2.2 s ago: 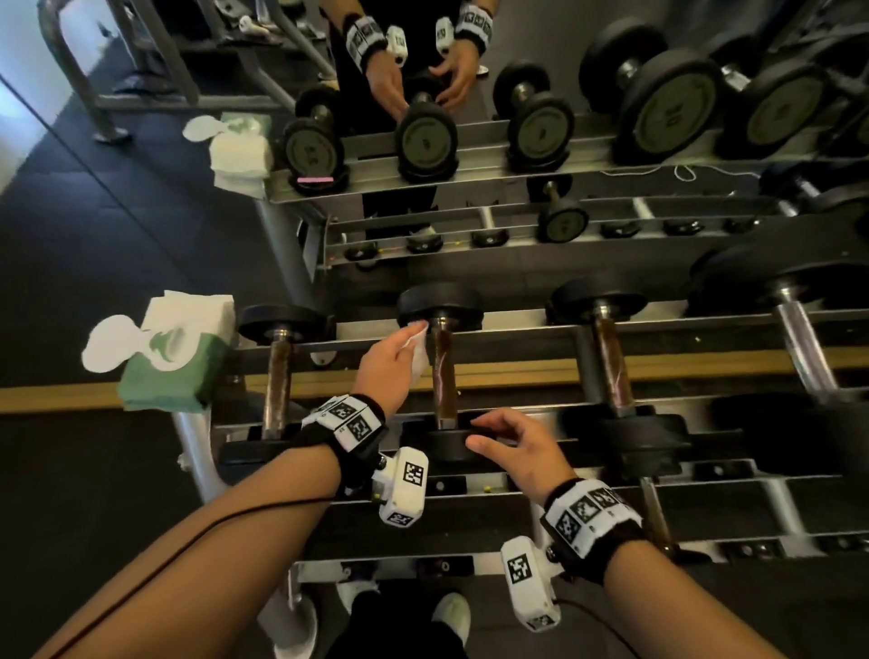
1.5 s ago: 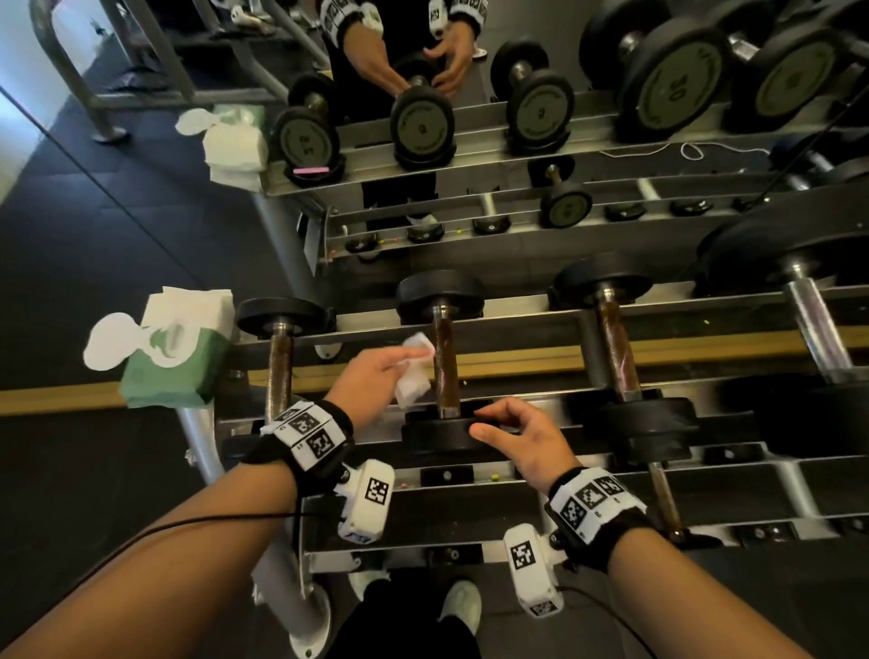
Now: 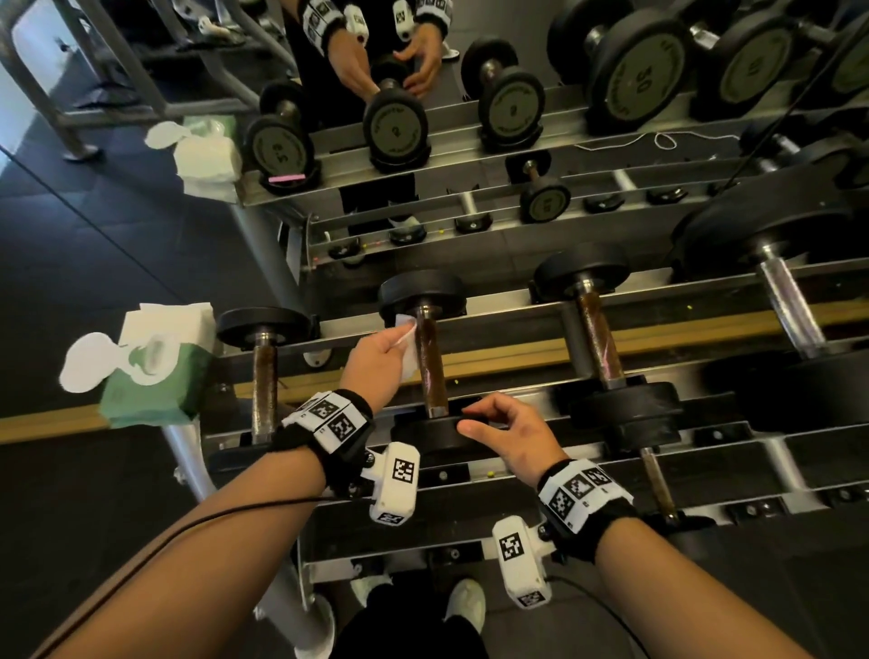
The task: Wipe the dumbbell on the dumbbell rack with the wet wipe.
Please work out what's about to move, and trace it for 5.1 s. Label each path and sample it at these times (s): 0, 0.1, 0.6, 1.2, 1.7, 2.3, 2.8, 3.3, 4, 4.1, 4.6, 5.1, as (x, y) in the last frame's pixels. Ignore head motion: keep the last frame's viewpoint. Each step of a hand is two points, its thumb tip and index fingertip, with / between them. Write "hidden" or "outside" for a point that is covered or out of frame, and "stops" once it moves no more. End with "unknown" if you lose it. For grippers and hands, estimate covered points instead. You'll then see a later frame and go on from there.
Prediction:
white wet wipe: (407, 345) (412, 334) (401, 350) (418, 340) (383, 321) (436, 373) (435, 362) (378, 340) (389, 386) (413, 365) (388, 364) (411, 358)
left hand: (405, 338)/(420, 323) (417, 341)/(434, 329) (391, 353)/(407, 325) (418, 361)/(437, 342) (371, 325)/(387, 313) (413, 377)/(444, 369) (410, 389)/(443, 362) (364, 349)/(379, 325) (390, 363)/(407, 352) (411, 370)/(426, 345) (383, 357)/(397, 338) (416, 346)/(413, 331)

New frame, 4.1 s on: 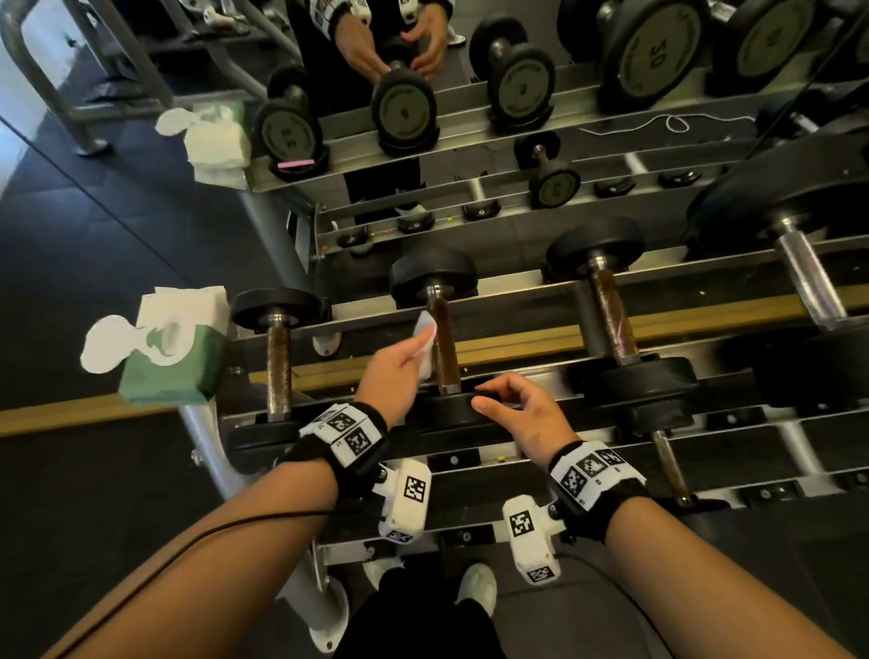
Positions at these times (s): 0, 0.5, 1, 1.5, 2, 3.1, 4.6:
white wet wipe: (425, 344) (401, 344) (423, 337) (424, 355) (422, 340) (433, 371) (444, 363)
left hand: (423, 348)/(438, 324) (395, 336)/(409, 318) (428, 325)/(425, 310) (421, 338)/(415, 310) (418, 331)/(421, 306) (426, 356)/(435, 333) (425, 348)/(419, 301)
right hand: (475, 405)/(476, 393) (475, 406)/(476, 394) (474, 406)/(477, 394) (475, 406)/(477, 393) (476, 406)/(476, 394) (476, 405)/(476, 394) (473, 343)/(465, 335)

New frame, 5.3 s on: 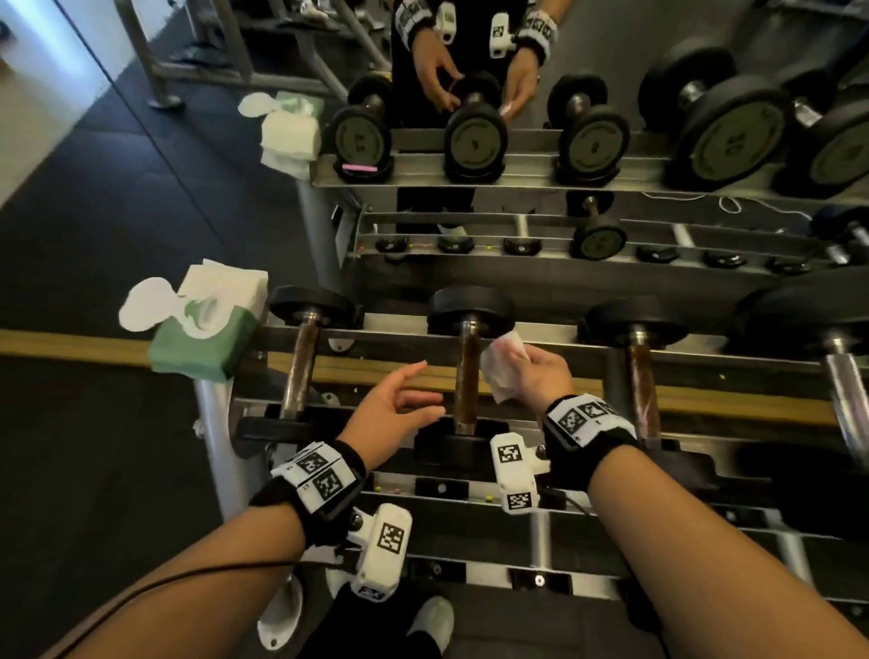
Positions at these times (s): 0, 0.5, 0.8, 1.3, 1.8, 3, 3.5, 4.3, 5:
white wet wipe: (502, 364) (487, 371) (488, 357) (484, 372) (489, 360) (485, 393) (483, 405) (484, 388) (479, 395)
left hand: (439, 412)/(427, 362) (448, 437)/(450, 421) stops
right hand: (500, 345)/(491, 358) (479, 352)/(463, 369) (485, 346)/(467, 359) (477, 352)/(459, 357) (492, 345)/(500, 347) (483, 385)/(466, 370) (486, 401)/(473, 377) (483, 385)/(470, 366) (482, 420)/(462, 411)

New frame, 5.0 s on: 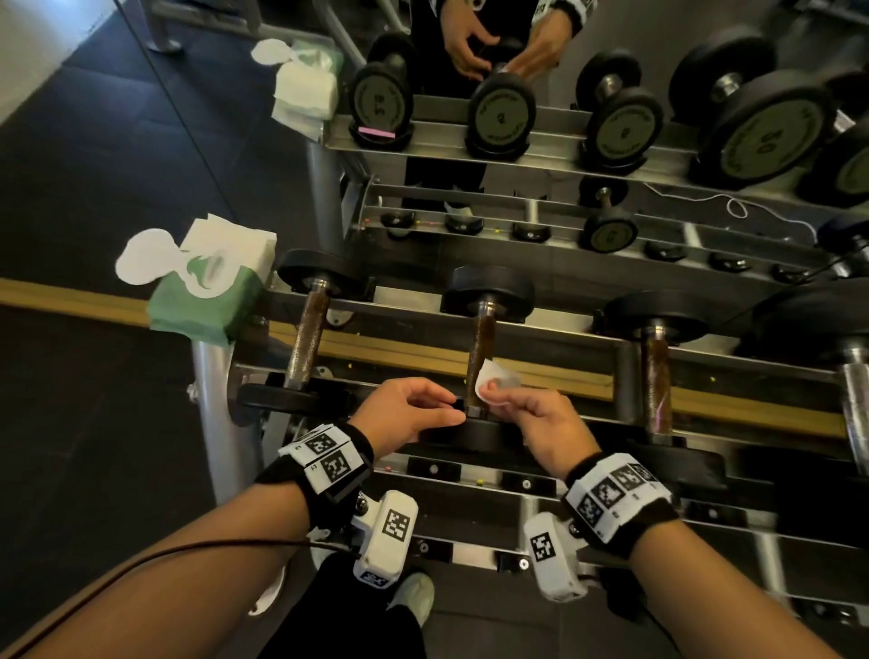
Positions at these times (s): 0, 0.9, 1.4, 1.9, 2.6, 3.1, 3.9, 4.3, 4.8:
white wet wipe: (494, 379) (500, 361) (500, 359) (516, 353) (508, 399) (669, 408) (703, 371) (690, 368) (686, 368)
left hand: (459, 418)/(457, 400) (459, 418)/(456, 400) (459, 419)/(456, 401) (460, 418)/(462, 403) (466, 417)/(465, 418) (602, 417)/(603, 412) (705, 477)/(694, 450) (696, 472)/(687, 444) (686, 471)/(679, 443)
right hand: (495, 405)/(476, 394) (502, 364)/(497, 334) (506, 356)/(505, 349) (529, 354)/(525, 350) (525, 395)/(521, 392) (691, 384)/(673, 384) (708, 359)/(700, 349) (690, 366)/(678, 345) (697, 355)/(670, 342)

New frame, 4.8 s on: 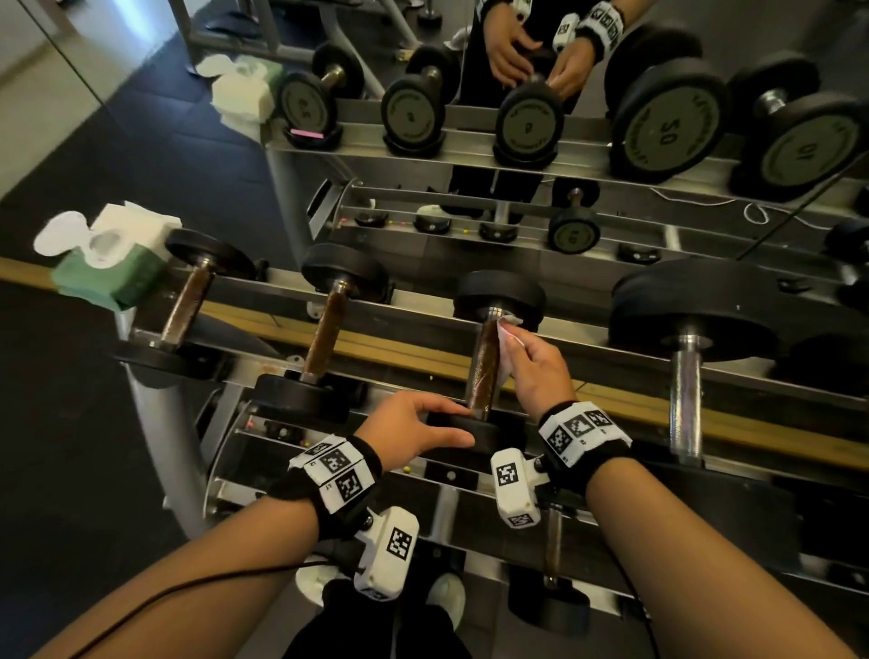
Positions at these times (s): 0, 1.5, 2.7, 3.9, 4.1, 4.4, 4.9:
white wet wipe: (505, 347) (506, 339) (505, 351) (500, 381) (510, 402) (510, 351) (508, 388)
right hand: (509, 332)/(498, 321) (497, 354)/(492, 334) (498, 379)/(481, 358) (496, 394)/(479, 382) (506, 388)/(492, 385) (511, 347)/(504, 323) (515, 378)/(508, 348)

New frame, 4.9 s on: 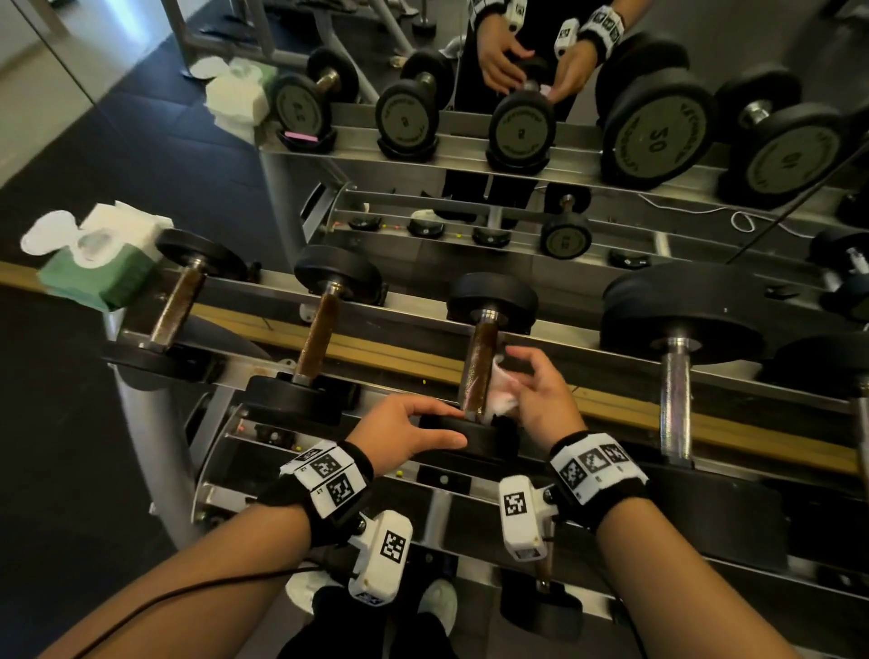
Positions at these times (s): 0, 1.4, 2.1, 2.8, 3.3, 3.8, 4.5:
white wet wipe: (501, 390) (495, 378) (498, 395) (498, 386) (498, 395) (498, 391) (504, 360)
right hand: (508, 380)/(501, 350) (494, 374)/(486, 348) (498, 391)/(487, 362) (498, 383)/(494, 351) (490, 386)/(488, 359) (493, 400)/(489, 358) (501, 351)/(490, 337)

